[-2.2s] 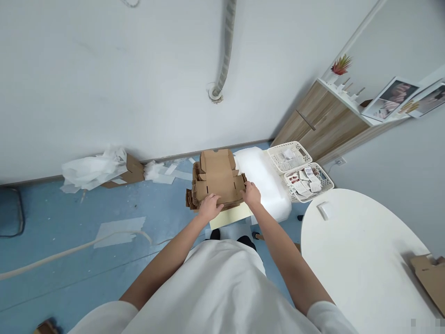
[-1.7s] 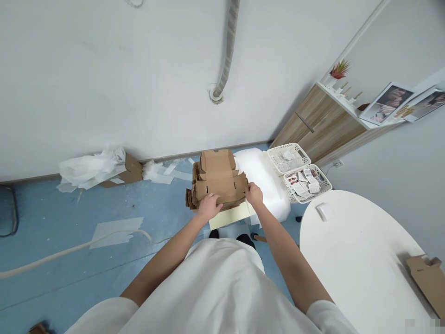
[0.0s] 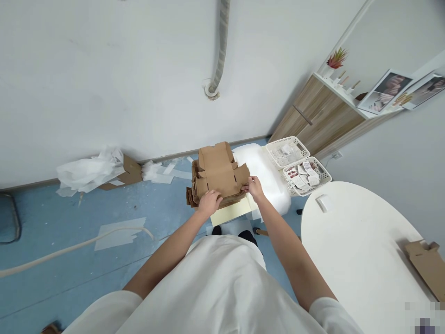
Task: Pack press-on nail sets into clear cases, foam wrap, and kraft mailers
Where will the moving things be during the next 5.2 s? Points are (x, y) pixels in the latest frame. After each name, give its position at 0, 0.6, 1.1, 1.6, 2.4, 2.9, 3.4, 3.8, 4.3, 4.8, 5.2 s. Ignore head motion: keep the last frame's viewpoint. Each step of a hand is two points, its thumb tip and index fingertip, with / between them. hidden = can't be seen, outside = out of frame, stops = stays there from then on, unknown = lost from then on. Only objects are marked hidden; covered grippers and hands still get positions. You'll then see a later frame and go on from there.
kraft cardboard mailer box: (220, 172) (221, 170) (229, 172) (295, 200) (359, 286) (356, 274) (358, 272) (351, 266) (351, 272) (342, 265) (344, 266)
left hand: (221, 198)/(221, 196) (216, 188)/(219, 188) (226, 199)/(228, 198) (263, 208)/(253, 196) (339, 265)/(335, 259) (335, 256)/(331, 245) (332, 271)/(338, 274) (331, 262)/(337, 266) (326, 267)/(351, 265) (322, 260)/(329, 234) (326, 246)/(327, 242)
right hand: (249, 178)/(247, 179) (237, 200)/(237, 197) (255, 177)/(254, 175) (335, 221)/(332, 214) outside/(382, 329) (375, 321)/(377, 315) (396, 297)/(394, 298) (386, 289)/(383, 283) (380, 300)/(380, 293) (331, 288)/(354, 275) (331, 288)/(353, 275)

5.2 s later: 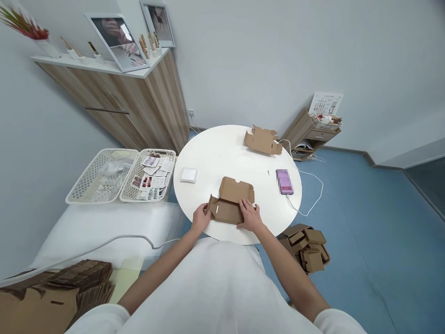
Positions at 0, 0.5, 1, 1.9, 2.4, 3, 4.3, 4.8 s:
kraft cardboard mailer box: (232, 202) (231, 202) (232, 202) (234, 203) (243, 202) (253, 202) (246, 184) (246, 184)
left hand: (210, 212)/(211, 205) (216, 213)/(216, 211) (212, 212)/(215, 205) (225, 228)/(223, 198) (240, 229)/(234, 201) (245, 218)/(234, 203) (234, 213)/(225, 203) (194, 193)/(187, 186)
right hand: (238, 228)/(239, 201) (234, 230)/(236, 201) (235, 232)/(235, 201) (254, 218)/(259, 208) (258, 212)/(260, 209) (267, 212)/(266, 209) (261, 206)/(263, 199) (230, 200)/(232, 190)

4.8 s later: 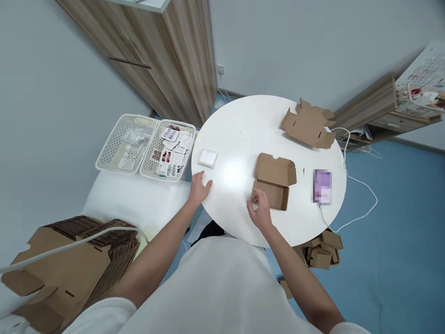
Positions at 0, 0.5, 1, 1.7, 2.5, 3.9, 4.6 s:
kraft cardboard mailer box: (273, 183) (273, 183) (273, 183) (273, 183) (273, 183) (269, 190) (264, 199)
white foam-wrapped nail case: (208, 159) (208, 158) (221, 172) (271, 194) (267, 199) (267, 198) hidden
left hand: (211, 181)/(205, 172) (202, 160)/(201, 154) (215, 177)/(213, 171) (267, 204)/(267, 192) (262, 211)/(262, 199) (243, 178)/(251, 179) (254, 205)/(243, 194)
right hand: (250, 202)/(254, 190) (212, 165)/(218, 159) (229, 177)/(229, 174) (281, 201)/(278, 197) (274, 210)/(270, 203) (301, 185)/(289, 180) (282, 207)/(281, 200)

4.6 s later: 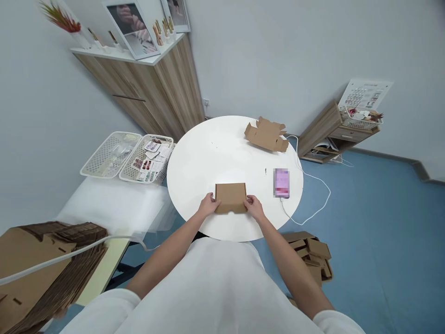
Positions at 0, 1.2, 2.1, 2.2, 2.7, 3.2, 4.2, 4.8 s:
kraft cardboard mailer box: (231, 198) (218, 195) (215, 195) (217, 195) (217, 196) (225, 203) (250, 213) (355, 286)
left hand: (219, 201)/(212, 194) (202, 194)/(204, 191) (202, 185)/(203, 191) (202, 186)/(206, 187) (202, 190)/(206, 187) (208, 211)/(212, 202) (235, 217)/(235, 203) (340, 281)/(344, 262)
right hand: (245, 202)/(246, 197) (231, 196)/(231, 200) (232, 194)/(229, 195) (232, 195)/(230, 193) (230, 201)/(233, 194) (233, 218)/(238, 212) (261, 226)/(265, 219) (360, 308)/(371, 314)

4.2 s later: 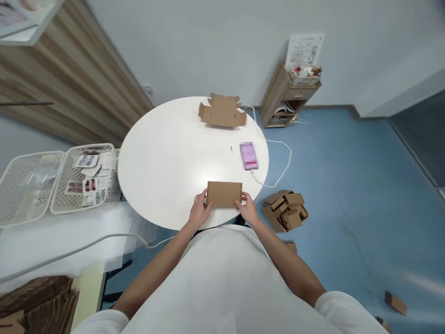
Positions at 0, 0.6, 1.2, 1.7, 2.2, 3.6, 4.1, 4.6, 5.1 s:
kraft cardboard mailer box: (225, 194) (321, 217) hidden hidden hidden hidden hidden hidden hidden
card of dark red press-on nails: (90, 186) (90, 186) (90, 186) (90, 186) (90, 186) (94, 189) (94, 186) (105, 186) (166, 190)
left hand: (211, 204)/(208, 190) (308, 219)/(308, 204) (274, 194)/(269, 175) (178, 202)/(177, 194) (122, 224)/(119, 219) (79, 192)/(79, 188) (81, 192)/(79, 186) (79, 192)/(87, 186) (151, 197)/(154, 187)
right hand: (237, 202)/(240, 194) (323, 231)/(331, 231) (299, 218)/(307, 214) (215, 197)/(216, 190) (152, 201)/(150, 197) (95, 188)/(94, 180) (88, 181)/(90, 180) (96, 186)/(108, 185) (164, 193)/(171, 191)

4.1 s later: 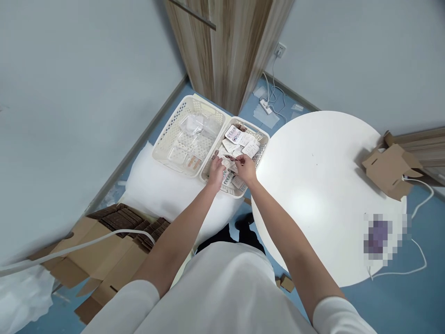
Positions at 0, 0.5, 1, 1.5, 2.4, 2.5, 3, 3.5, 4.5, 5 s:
card of dark red press-on nails: (229, 161) (265, 193) (329, 252) (354, 278) (318, 247) (308, 238) (271, 204) (268, 203) (269, 194) (269, 191)
left hand: (226, 168)/(221, 157) (254, 192)/(254, 184) (317, 251)/(315, 234) (345, 286)/(349, 260) (310, 253)/(319, 235) (298, 243)/(305, 224) (264, 209)/(268, 194) (259, 211)/(261, 196) (260, 203)/(262, 188) (261, 214)/(262, 200)
right hand: (237, 161)/(236, 160) (272, 200)/(272, 197) (337, 263)/(332, 255) (356, 286)/(355, 264) (319, 258)/(323, 238) (309, 248)/(312, 229) (271, 216)/(277, 198) (268, 217)/(277, 203) (267, 210)/(277, 196) (276, 231)/(281, 214)

